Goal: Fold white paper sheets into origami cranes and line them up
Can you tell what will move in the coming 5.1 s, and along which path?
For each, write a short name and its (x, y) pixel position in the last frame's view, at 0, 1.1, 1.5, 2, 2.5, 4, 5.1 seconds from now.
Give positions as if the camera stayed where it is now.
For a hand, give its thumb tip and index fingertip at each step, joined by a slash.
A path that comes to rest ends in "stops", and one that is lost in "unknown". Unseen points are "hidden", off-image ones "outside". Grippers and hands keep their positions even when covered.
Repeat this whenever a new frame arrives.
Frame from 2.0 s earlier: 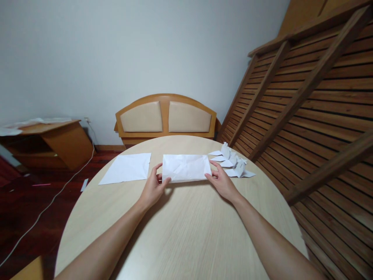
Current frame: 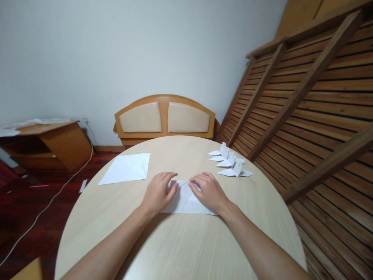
white origami paper sheet: (185, 198) (185, 196) (187, 190) (191, 192) (183, 185) (189, 186) (193, 204)
left hand: (176, 184)/(179, 175) (180, 195)/(180, 182) (179, 198)/(183, 184) (183, 205)/(191, 194) (174, 195)/(182, 188) (177, 180)/(178, 179) (185, 189)/(186, 190)
right hand: (190, 183)/(188, 185) (181, 197)/(181, 181) (190, 187)/(193, 173) (193, 187)/(188, 181) (187, 208)/(182, 189) (197, 178)/(195, 175) (188, 186)/(187, 187)

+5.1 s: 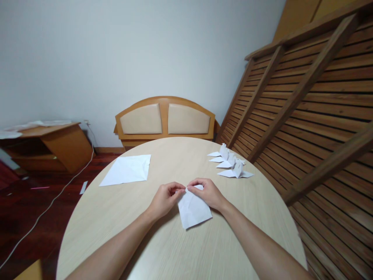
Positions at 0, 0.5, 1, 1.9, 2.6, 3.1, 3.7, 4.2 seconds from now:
white origami paper sheet: (193, 205) (188, 194) (187, 190) (187, 190) (188, 192) (184, 190) (187, 194) (188, 195)
left hand: (185, 190)/(186, 191) (178, 182)/(179, 183) (176, 184)/(177, 187) (184, 201)/(187, 188) (177, 188)/(176, 192) (175, 190)/(175, 191) (183, 195)/(186, 192) (177, 191)/(180, 188)
right hand: (188, 187)/(187, 188) (190, 186)/(190, 176) (195, 181)/(193, 175) (188, 200)/(183, 194) (195, 184)/(192, 173) (181, 196)/(177, 182) (188, 194)/(183, 182) (189, 186)/(184, 178)

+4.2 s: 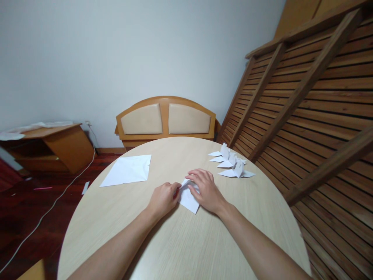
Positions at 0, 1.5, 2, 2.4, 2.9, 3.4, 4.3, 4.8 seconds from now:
white origami paper sheet: (188, 195) (182, 193) (182, 192) (183, 189) stops
left hand: (178, 192)/(180, 188) (177, 193)/(174, 179) (174, 189)/(174, 179) (177, 195)/(179, 182) (178, 194)/(177, 180) (179, 197)/(183, 185) (182, 201)/(191, 189) (176, 190)/(174, 179)
right hand: (190, 186)/(185, 178) (188, 213)/(180, 195) (189, 209)/(181, 194) (190, 202)/(184, 195) (191, 199)/(181, 199) (193, 192)/(190, 191) (183, 198)/(180, 184) (184, 199)/(182, 183)

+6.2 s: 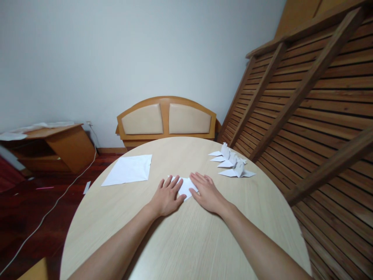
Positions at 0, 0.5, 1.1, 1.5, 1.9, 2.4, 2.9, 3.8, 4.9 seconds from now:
white origami paper sheet: (186, 187) (184, 186) (187, 186) (187, 185) (187, 186) (186, 186) (186, 187) (183, 193) (188, 199)
left hand: (185, 195)/(183, 180) (175, 186)/(171, 176) (188, 197)/(187, 189) (185, 195)/(185, 190) (184, 196)/(185, 190) (180, 190)/(183, 187) (174, 186)/(182, 181) (171, 182)/(177, 185) (185, 203)/(192, 192)
right hand: (191, 189)/(188, 177) (186, 197)/(187, 182) (195, 197)/(188, 196) (196, 193)/(190, 185) (195, 189)/(191, 186) (191, 186)/(188, 186) (191, 185)/(188, 179) (193, 196)/(182, 181) (193, 195)/(186, 181)

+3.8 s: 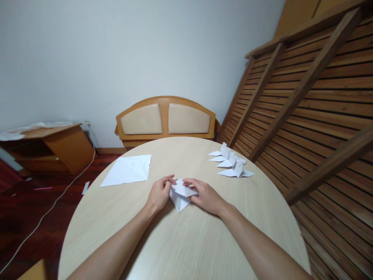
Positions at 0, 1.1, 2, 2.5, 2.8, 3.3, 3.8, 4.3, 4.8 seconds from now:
white origami paper sheet: (182, 194) (187, 199) (184, 189) (184, 188) (186, 190) (182, 191) (185, 187) (186, 189) (189, 190)
left hand: (170, 182)/(176, 185) (184, 204)/(191, 193) (179, 192)/(183, 182) (181, 195)/(182, 182) (182, 198)/(185, 184) (172, 190)/(171, 178) (181, 200)/(184, 190) (182, 198)/(183, 197) (179, 199)/(190, 191)
right hand: (192, 196)/(181, 182) (192, 195)/(185, 181) (192, 195)/(185, 184) (196, 193)/(197, 198) (195, 196)/(190, 188) (190, 202)/(185, 189) (192, 199)/(188, 190) (192, 189)/(192, 191) (193, 185)/(192, 183)

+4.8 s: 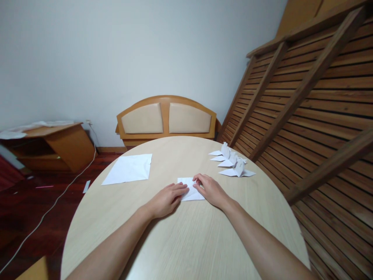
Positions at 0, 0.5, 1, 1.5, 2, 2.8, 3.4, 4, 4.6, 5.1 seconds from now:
left hand: (180, 198)/(191, 190) (181, 196)/(191, 189) (183, 203)/(190, 196) (182, 202)/(194, 197) (185, 206)/(194, 200) (184, 209)/(189, 196) (181, 191)/(183, 189) (184, 194)/(191, 188) (182, 195)/(186, 184) (181, 195)/(188, 184)
right hand: (195, 185)/(193, 182) (193, 187)/(192, 188) (190, 199)/(187, 183) (191, 200)/(190, 175) (198, 182)/(196, 175) (191, 191)/(188, 189) (191, 193)/(190, 194) (190, 193)/(184, 188) (189, 200)/(191, 180) (185, 204)/(184, 182)

